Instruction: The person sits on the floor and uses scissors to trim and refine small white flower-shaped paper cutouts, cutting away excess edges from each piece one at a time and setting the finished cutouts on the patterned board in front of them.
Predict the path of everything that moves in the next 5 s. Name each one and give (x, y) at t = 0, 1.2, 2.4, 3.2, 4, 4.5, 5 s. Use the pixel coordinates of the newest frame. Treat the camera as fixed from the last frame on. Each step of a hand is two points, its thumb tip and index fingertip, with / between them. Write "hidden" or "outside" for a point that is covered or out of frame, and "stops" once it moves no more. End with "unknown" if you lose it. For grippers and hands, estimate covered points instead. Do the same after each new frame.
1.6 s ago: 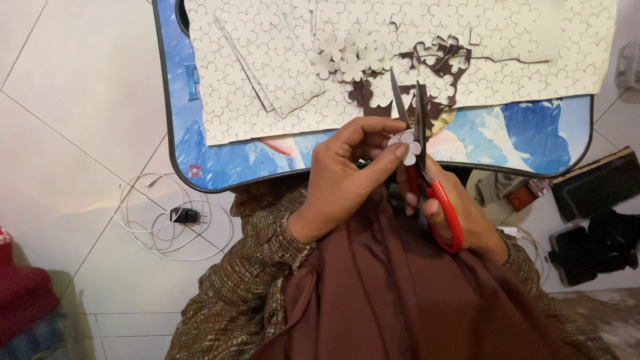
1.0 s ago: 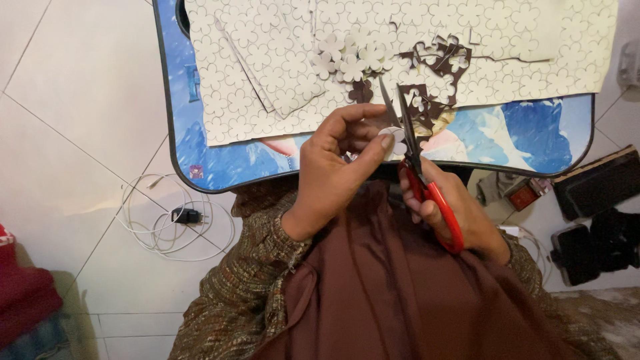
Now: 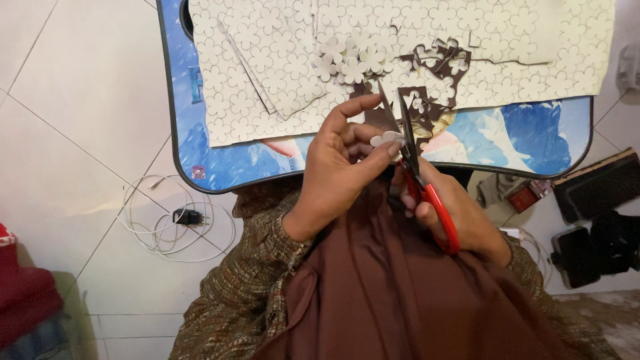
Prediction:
white paper flower cutout: (388, 143) (376, 135) (385, 139) (400, 136) (404, 148) (395, 147) (388, 144)
left hand: (393, 147)/(375, 98) (372, 138)/(344, 82) (381, 142)/(361, 93) (398, 148)/(392, 139) (397, 149)/(396, 131) (386, 144)/(381, 116) (379, 140)/(374, 108)
right hand: (427, 210)/(395, 168) (418, 215)/(411, 197) (424, 207)/(399, 187) (416, 206)/(389, 157) (429, 206)/(392, 163) (428, 204)/(398, 184) (423, 207)/(403, 192)

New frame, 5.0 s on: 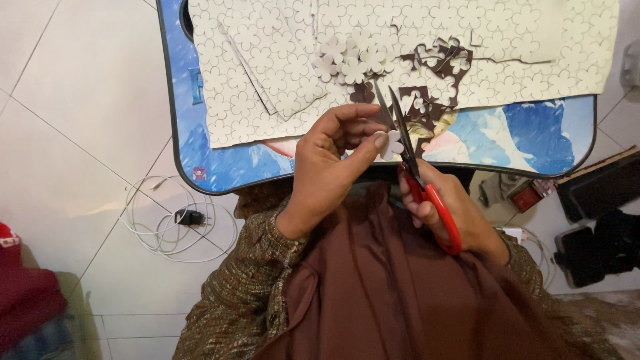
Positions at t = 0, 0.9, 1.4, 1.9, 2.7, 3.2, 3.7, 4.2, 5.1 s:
red-handled scissors: (414, 170) (430, 151) (431, 149) (410, 161) (420, 154) (418, 156) (418, 157) (416, 162) (423, 162)
white paper piece with flower outline: hidden hidden hidden (352, 90) (393, 113) (392, 119) (395, 119) (388, 121) (401, 122)
left hand: (380, 140)/(374, 107) (359, 69)/(339, 34) (393, 131)/(393, 118) (335, 76)/(336, 61) (396, 127)/(377, 86) (397, 129)/(373, 89) (399, 131)/(378, 93) (388, 129)/(368, 89) (399, 141)/(380, 91)
right hand: (425, 207)/(404, 192) (433, 186)/(419, 181) (437, 181)/(419, 178) (411, 196)/(402, 182) (422, 189)/(396, 165) (414, 195)/(395, 168) (423, 199)/(392, 169) (424, 201)/(399, 182) (429, 202)/(398, 164)

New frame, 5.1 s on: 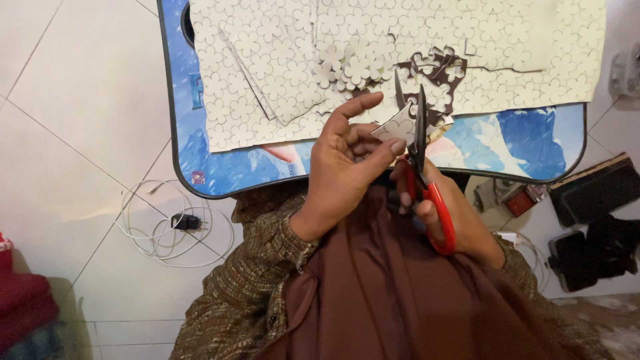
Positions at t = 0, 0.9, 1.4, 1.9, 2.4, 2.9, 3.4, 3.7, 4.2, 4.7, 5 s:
red-handled scissors: (420, 167) (412, 172) (407, 174) (411, 170) (416, 166) (415, 165) (419, 168) (419, 167) (415, 170) (410, 174) (410, 173)
white paper piece with flower outline: (398, 128) (385, 128) (383, 129) (389, 134) (400, 136) (395, 130) (401, 141) (399, 140) (388, 136) (376, 134) (380, 130)
left hand: (397, 147)/(378, 97) (380, 140)/(358, 91) (372, 134)/(349, 87) (387, 142)/(369, 97) (401, 151)/(393, 134) (393, 141)/(381, 115) (401, 153)/(392, 117) (397, 151)/(386, 114) (382, 145)/(371, 111) (366, 132)/(354, 98) (380, 138)/(362, 100)
right hand: (426, 206)/(395, 169) (423, 210)/(405, 197) (408, 212)/(408, 199) (424, 209)/(393, 183) (422, 207)/(389, 168) (418, 205)/(391, 180) (431, 208)/(390, 166) (434, 208)/(388, 167) (432, 209)/(397, 189) (423, 210)/(400, 201) (415, 206)/(394, 191)

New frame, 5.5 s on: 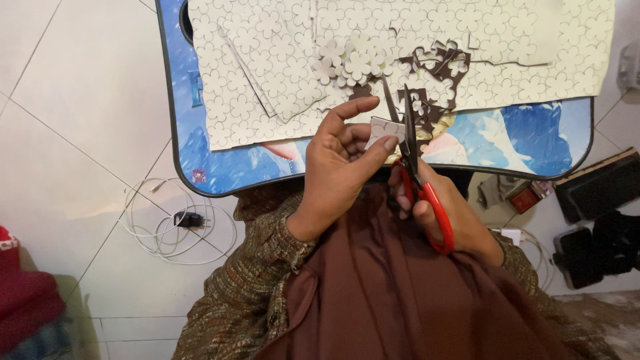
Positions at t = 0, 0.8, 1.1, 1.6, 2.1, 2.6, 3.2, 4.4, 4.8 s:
white paper piece with flower outline: (387, 134) (379, 129) (375, 131) (371, 128) (386, 130) (394, 133) (394, 140) (385, 136) (381, 135)
left hand: (389, 143)/(374, 101) (382, 138)/(363, 95) (375, 134)/(355, 92) (367, 128)/(344, 88) (385, 140)/(371, 104) (395, 146)/(385, 131) (392, 142)/(385, 117) (380, 138)/(370, 105) (376, 132)/(369, 108)
right hand: (423, 205)/(392, 176) (421, 208)/(404, 193) (417, 209)/(405, 195) (408, 212)/(408, 200) (420, 207)/(396, 186) (421, 204)/(391, 178) (421, 204)/(393, 173) (424, 208)/(404, 194) (418, 208)/(406, 194)

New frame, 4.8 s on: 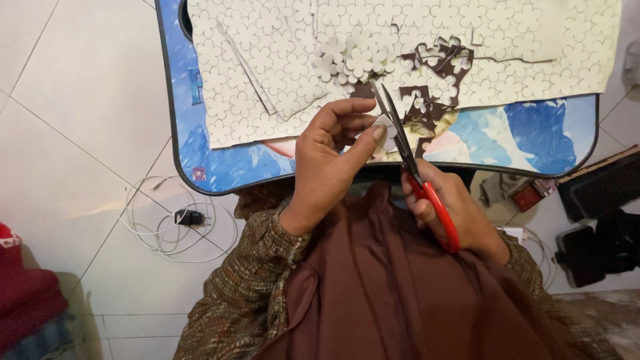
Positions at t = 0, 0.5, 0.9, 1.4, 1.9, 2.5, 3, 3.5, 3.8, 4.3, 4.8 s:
red-handled scissors: (411, 167) (422, 155) (412, 163) stops
white paper piece with flower outline: (383, 133) (352, 113) (382, 120) (386, 135) (387, 133) (385, 133) (385, 133) (379, 132) (379, 130) (386, 127) (384, 126)
left hand: (378, 130)/(370, 106) (342, 105)/(350, 89) (371, 128)/(357, 80) (376, 140)/(374, 96) (376, 140)/(377, 101) (375, 140)/(377, 102) (373, 140)/(375, 101) (370, 134)/(364, 93) (370, 129)/(348, 84) (383, 136)/(363, 96) (380, 136)/(361, 91)
right hand: (420, 206)/(408, 193) (421, 187)/(412, 181) (409, 199)/(398, 178) (418, 201)/(400, 175) (417, 204)/(398, 175) (419, 204)/(398, 177) (416, 201)/(403, 183) (412, 203)/(408, 190) (411, 204)/(407, 189) (414, 203)/(398, 178) (416, 206)/(407, 187)

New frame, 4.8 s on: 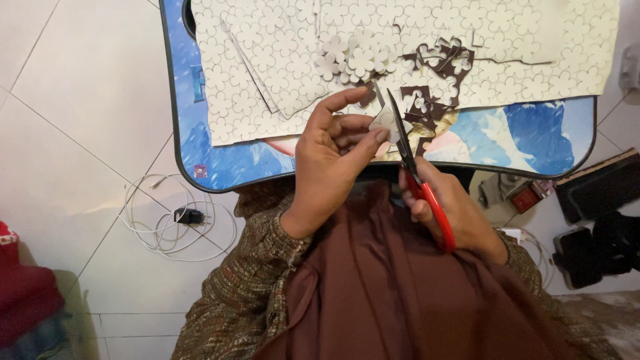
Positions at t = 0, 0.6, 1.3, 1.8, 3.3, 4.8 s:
white paper piece with flower outline: (385, 126) (382, 126) (391, 131) (396, 131) (397, 141) (380, 125)
left hand: (380, 136)/(362, 91) (373, 129)/(351, 86) (387, 140)/(385, 121) (397, 142)/(386, 148) (397, 146)/(397, 127) (379, 134)/(366, 96)
right hand: (416, 206)/(407, 187) (407, 212)/(410, 191) (424, 202)/(394, 179) (418, 203)/(389, 163) (433, 202)/(392, 152) (416, 204)/(404, 191)

